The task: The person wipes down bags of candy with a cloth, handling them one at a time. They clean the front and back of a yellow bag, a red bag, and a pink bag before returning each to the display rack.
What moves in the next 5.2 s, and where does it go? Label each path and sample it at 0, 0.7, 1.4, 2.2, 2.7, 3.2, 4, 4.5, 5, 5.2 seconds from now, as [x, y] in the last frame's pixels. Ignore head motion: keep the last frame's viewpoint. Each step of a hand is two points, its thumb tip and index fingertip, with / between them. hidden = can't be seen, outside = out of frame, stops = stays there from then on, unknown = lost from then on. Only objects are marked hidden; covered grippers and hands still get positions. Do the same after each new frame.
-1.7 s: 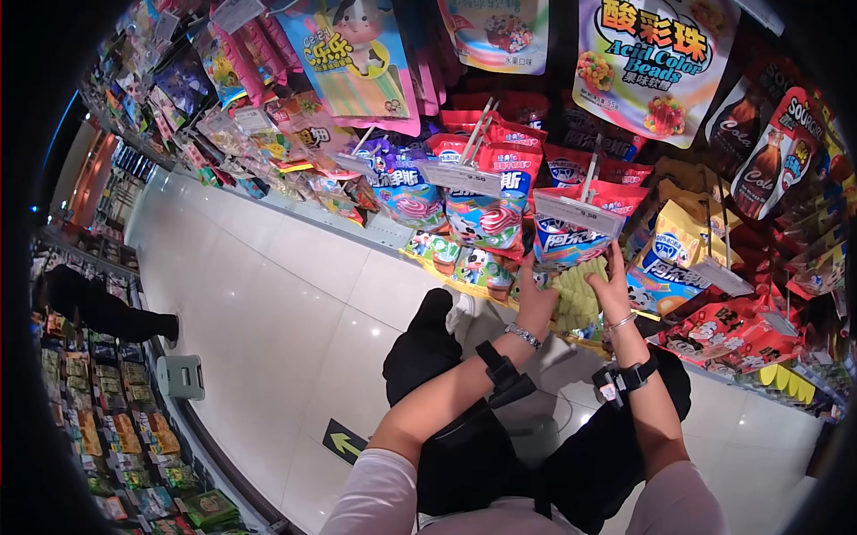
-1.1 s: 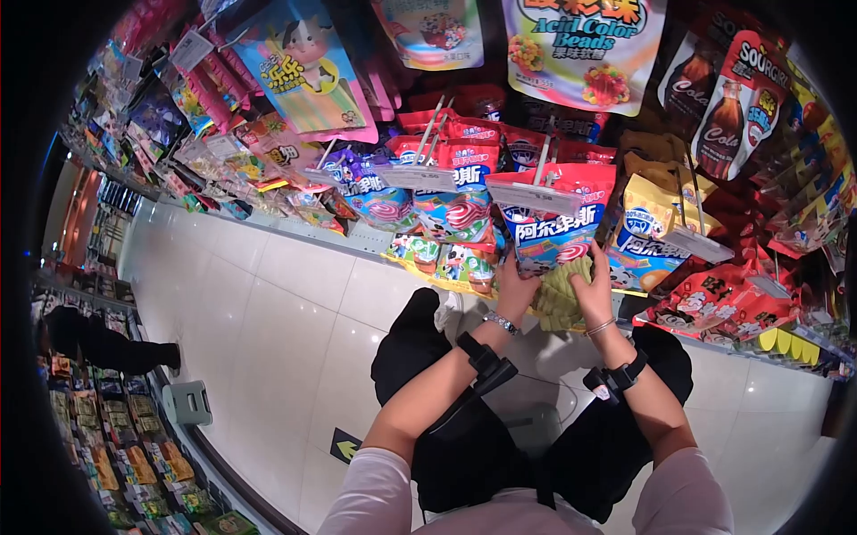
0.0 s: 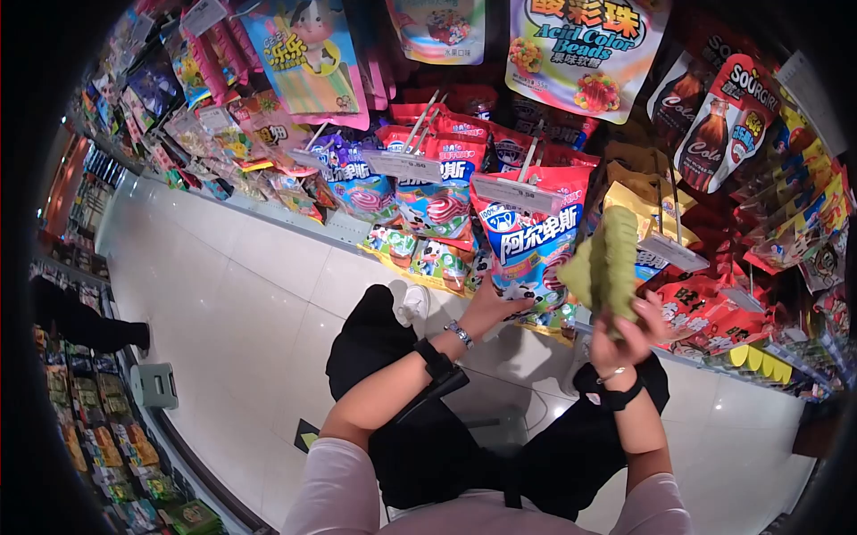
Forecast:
red and blue candy bag: [532, 235] [522, 220] [516, 214] [522, 214] [523, 212] [526, 216] [527, 225] [529, 228] [531, 231] [531, 234]
green cloth: [605, 265] [511, 255] [503, 247] [513, 254] [546, 262] [538, 285] [539, 312] [542, 322] [555, 334] [564, 339]
left hand: [534, 302]/[517, 265] [518, 293]/[503, 251] [500, 249]/[475, 206] [514, 250]/[491, 207] [510, 256]/[466, 205] [498, 257]/[479, 214] [495, 279]/[487, 243] [489, 284]/[480, 249] [507, 295]/[490, 273] [508, 302]/[492, 284]
right hand: [605, 309]/[620, 314] [500, 269]/[497, 226] [507, 257]/[498, 216] [524, 266]/[510, 230] [553, 243]/[594, 214] [535, 251]/[567, 228] [534, 288]/[554, 252] [536, 297]/[549, 267] [538, 306]/[547, 281] [544, 312]/[545, 286]

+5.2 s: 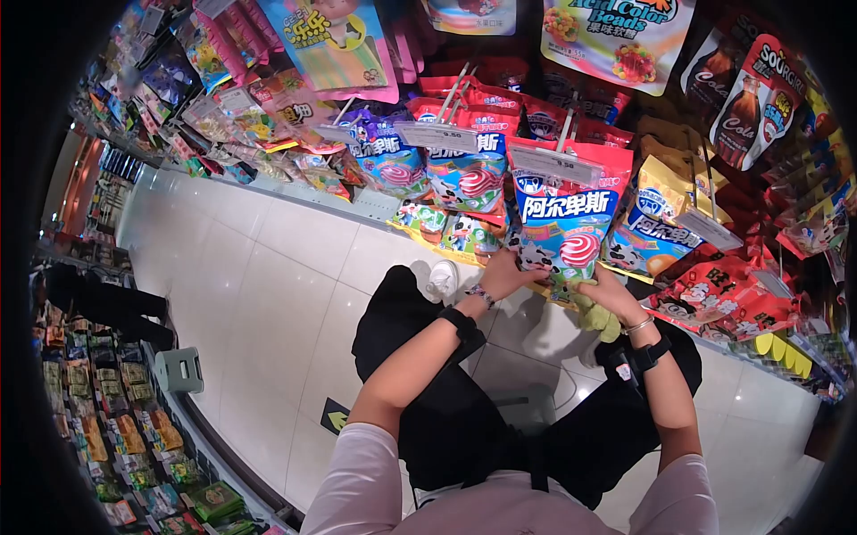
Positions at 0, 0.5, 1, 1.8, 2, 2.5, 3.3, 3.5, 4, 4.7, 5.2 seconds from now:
red and blue candy bag: [565, 209] [565, 219] [562, 237] [576, 292] [577, 287] [551, 264] [547, 241] [549, 245] [552, 214] [560, 191] [560, 185]
green cloth: [597, 316] [613, 332] [621, 351] [610, 318] [608, 310] [601, 291] [591, 291] [592, 293] [589, 277] [575, 268] [578, 262]
left hand: [542, 277]/[525, 260] [553, 299]/[556, 280] [537, 310]/[546, 292] [538, 356]/[547, 316] [541, 349]/[544, 301] [522, 333]/[527, 299] [520, 312]/[526, 272] [516, 310]/[522, 266] [516, 270]/[499, 213] [548, 241]/[516, 191] [547, 241]/[528, 196]
right hand: [579, 288]/[579, 261] [587, 312]/[571, 293] [589, 350]/[570, 332] [635, 259]/[633, 251] [639, 255]/[638, 252] [615, 258]/[602, 261] [590, 262]/[579, 252] [594, 264]/[582, 250] [594, 243]/[583, 229] [585, 242]/[600, 209] [590, 235]/[610, 198]

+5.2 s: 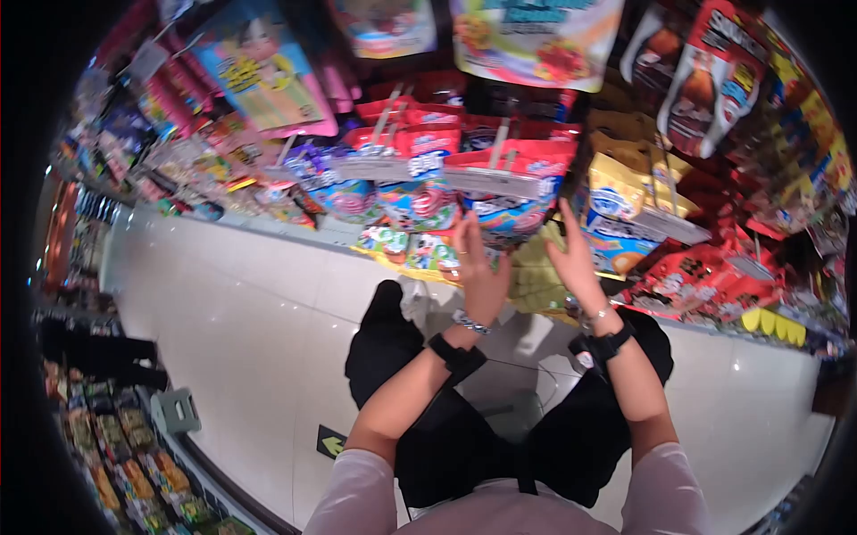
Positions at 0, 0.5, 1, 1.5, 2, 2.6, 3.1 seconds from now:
green cloth: [537, 272] [534, 280] [534, 299] [534, 292] [533, 285] [606, 271] [571, 321]
left hand: [501, 256]/[473, 213] [507, 249]/[479, 208] [506, 255]/[490, 215] [545, 301]/[554, 274] [546, 305]/[559, 292] [548, 295]/[538, 295] [529, 297]/[529, 280]
right hand: [547, 243]/[565, 201] [542, 253]/[554, 214] [537, 284]/[535, 274] [537, 295]/[538, 285] [542, 294]/[541, 277] [629, 247]/[641, 234] [570, 296]/[575, 279]

